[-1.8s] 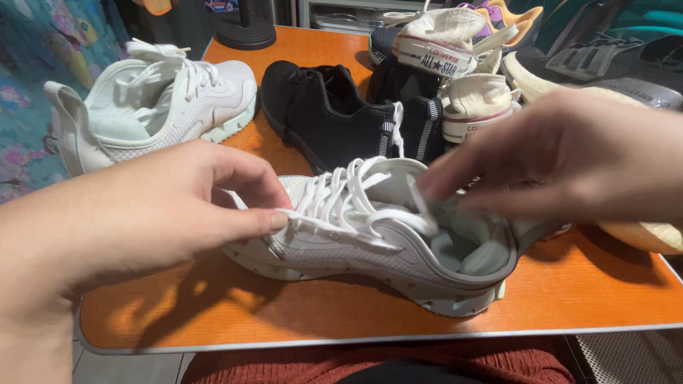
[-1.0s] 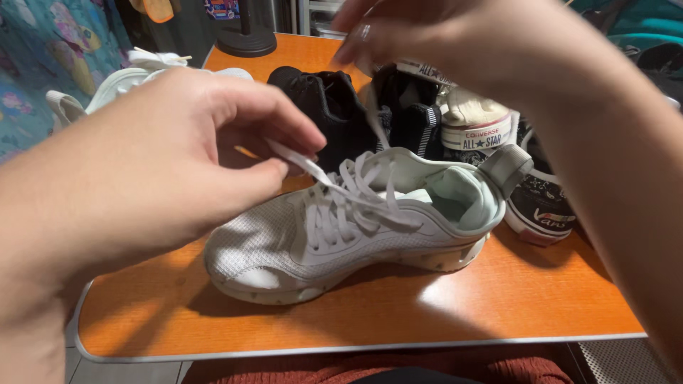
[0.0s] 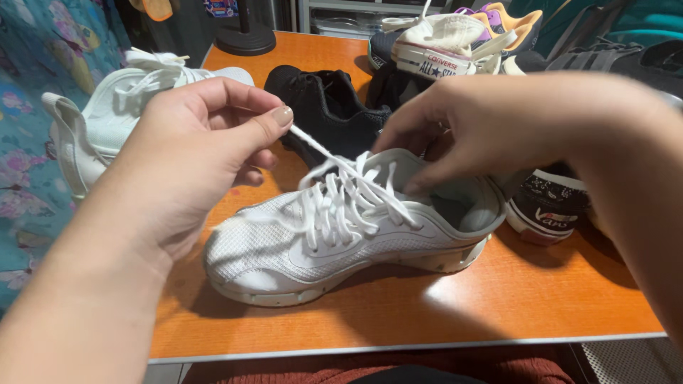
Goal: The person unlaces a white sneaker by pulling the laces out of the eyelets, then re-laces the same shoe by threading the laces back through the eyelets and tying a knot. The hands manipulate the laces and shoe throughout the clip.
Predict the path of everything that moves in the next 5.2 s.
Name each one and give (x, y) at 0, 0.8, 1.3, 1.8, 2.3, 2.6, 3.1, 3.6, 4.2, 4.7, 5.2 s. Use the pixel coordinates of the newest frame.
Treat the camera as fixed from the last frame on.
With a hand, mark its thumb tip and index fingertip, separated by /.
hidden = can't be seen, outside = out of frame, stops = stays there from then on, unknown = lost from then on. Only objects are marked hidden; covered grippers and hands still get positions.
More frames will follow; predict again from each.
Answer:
white sneaker with mint lining: (357, 235) (366, 256) (369, 257) (369, 257) (369, 257) (372, 257) (374, 255) (378, 258) (378, 258) (378, 258) (379, 251)
white shoelace: (341, 187) (337, 190) (334, 188) (343, 200) (349, 199) (348, 200) (357, 205) (390, 209) (372, 200) (346, 201) (355, 210)
left hand: (286, 118)/(281, 115) (290, 120)/(298, 97) (283, 117)/(306, 106) (248, 133)/(280, 134) (342, 178)/(367, 163) (332, 192)/(338, 190) (346, 188)/(344, 183) (421, 148)/(429, 152) (323, 72)/(395, 107) (335, 112)/(359, 138) (352, 111)/(333, 152)
right hand: (404, 185)/(383, 155) (390, 171)/(382, 158) (418, 126)/(419, 113) (425, 147)/(423, 137) (406, 214)/(389, 192) (423, 209)/(417, 188) (461, 186)/(450, 154) (477, 53)/(442, 27) (409, 204)/(413, 181) (417, 186)/(417, 183) (423, 194)/(432, 185)

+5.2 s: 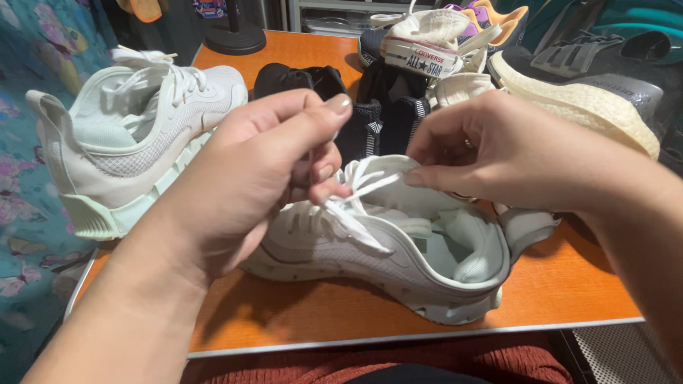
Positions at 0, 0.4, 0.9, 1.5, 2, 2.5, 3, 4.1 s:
white sneaker with mint lining: (374, 245) (375, 244) (364, 239) (370, 236) (371, 235) (351, 236) (362, 240) (362, 240)
white shoelace: (347, 205) (354, 175) (335, 192) (372, 172) (369, 182) (299, 186) (311, 202) (326, 200)
left hand: (341, 105)/(323, 147) (379, 181)/(357, 150) (368, 141)/(350, 126) (378, 180)/(359, 163) (358, 181)/(356, 174) (182, 86)/(188, 91) (280, 202)/(294, 187) (293, 233)/(284, 233)
right hand: (416, 187)/(424, 178) (406, 180)/(411, 177) (408, 181)/(405, 180) (407, 175)/(409, 180) (409, 171)/(409, 175) (414, 173)/(412, 175) (377, 204)/(343, 176) (402, 211)/(409, 207)

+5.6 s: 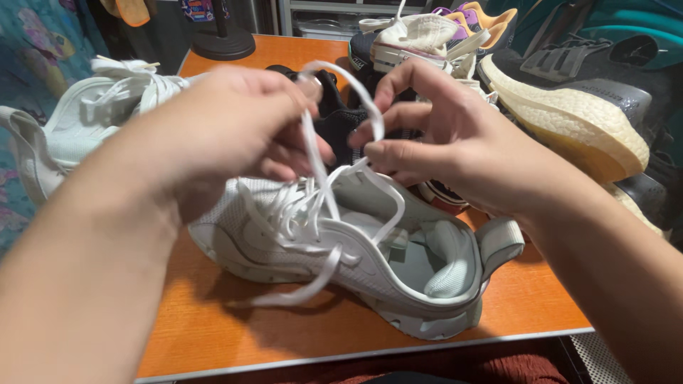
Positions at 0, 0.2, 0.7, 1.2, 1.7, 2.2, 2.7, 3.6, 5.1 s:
white shoelace: (318, 187) (318, 182) (331, 182) (360, 176) (350, 168) (322, 188) (332, 189) (314, 197) (328, 222)
left hand: (313, 88)/(314, 129) (305, 51)/(311, 69) (311, 63)/(310, 73) (384, 194)/(344, 207) (328, 184)/(321, 184) (260, 71)/(256, 45) (328, 207)/(344, 192) (276, 182)/(295, 165) (312, 205)/(321, 192)
right hand: (372, 150)/(375, 110) (352, 172)/(367, 145) (356, 113)/(356, 140) (385, 99)/(380, 126) (379, 136)/(373, 147) (411, 158)/(389, 151) (395, 206)/(388, 204) (447, 118)/(419, 108) (438, 131)/(419, 113)

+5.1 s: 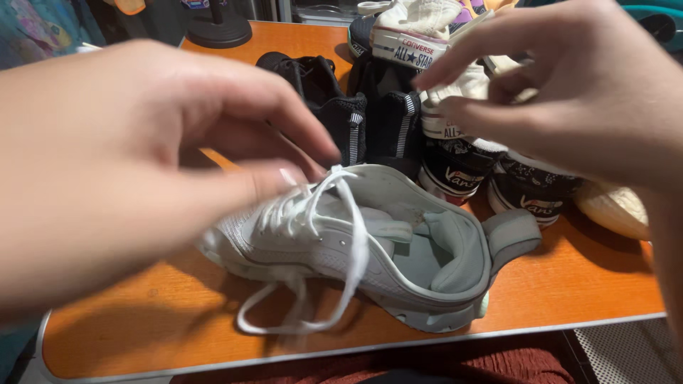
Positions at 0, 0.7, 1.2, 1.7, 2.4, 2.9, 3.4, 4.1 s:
white sneaker with mint lining: (352, 247) (352, 247) (344, 242) (348, 245) (353, 244) (347, 239) (345, 242) (361, 234)
white shoelace: (326, 213) (315, 208) (314, 198) (324, 195) (327, 206) (311, 187) (306, 190) (323, 196)
left hand: (308, 195)/(319, 181) (279, 180)/(289, 167) (291, 134)/(297, 147) (305, 83)/(343, 161) (341, 169)/(324, 188) (92, 74)/(131, 104) (131, 21)/(177, 59) (224, 8)/(239, 1)
right hand: (445, 114)/(424, 94) (372, 194)/(333, 143) (359, 195)/(340, 165) (355, 158)/(337, 137) (388, 193)/(372, 160) (386, 188)/(379, 166) (384, 191)/(379, 182) (401, 181)/(396, 167)

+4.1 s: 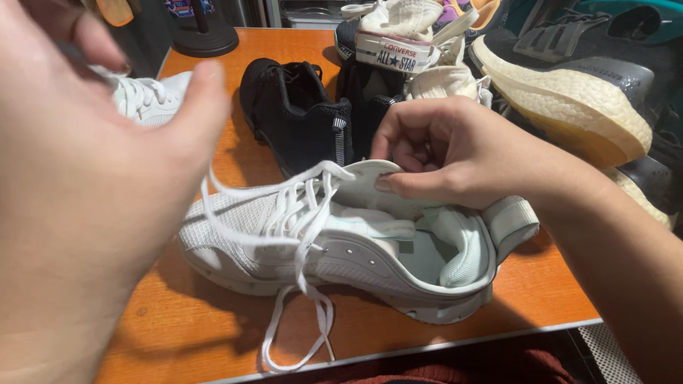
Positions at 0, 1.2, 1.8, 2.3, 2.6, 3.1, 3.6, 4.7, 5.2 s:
white shoelace: (299, 213) (299, 215) (280, 218) (296, 220) (304, 215) (318, 214) (323, 207) (335, 185) (340, 196)
left hand: (183, 35)/(201, 26) (265, 182)/(265, 172) (281, 197)/(274, 197) (291, 238)/(270, 218) (305, 284)/(271, 285) (320, 240)/(308, 250) (305, 240)/(289, 251) (304, 252)/(295, 251) (304, 253)/(292, 255)
right hand: (385, 189)/(379, 175) (386, 188)/(356, 165) (348, 214)/(317, 203) (333, 211)/(323, 201) (336, 203)/(325, 189) (349, 254)/(347, 223) (338, 201)/(350, 185) (372, 70)/(393, 121) (408, 105)/(392, 93)

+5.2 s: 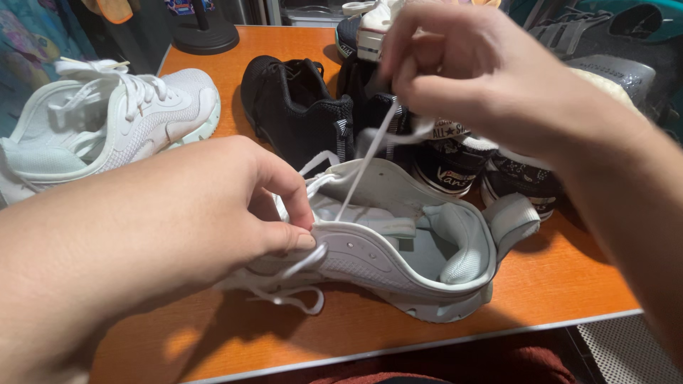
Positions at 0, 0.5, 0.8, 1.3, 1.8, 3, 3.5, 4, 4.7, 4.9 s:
white shoelace: (344, 192) (348, 178) (342, 178) (327, 175) (330, 185) (337, 167) (332, 178) (330, 194) (342, 199) (322, 194)
left hand: (309, 248)/(296, 250) (313, 249)/(295, 251) (320, 245)/(293, 254) (312, 239)/(326, 243) (309, 245)/(293, 253) (308, 224)/(297, 225) (329, 187)/(313, 183) (323, 189)/(307, 189) (329, 205)/(319, 200) (294, 228)/(291, 234)
right hand: (412, 102)/(396, 90) (408, 157)/(396, 133) (391, 131)/(400, 112) (387, 155)/(344, 143) (388, 173)/(385, 158) (458, 104)/(457, 101) (373, 198)/(317, 156) (425, 174)/(448, 178) (355, 179)/(368, 167) (356, 176)/(363, 161)

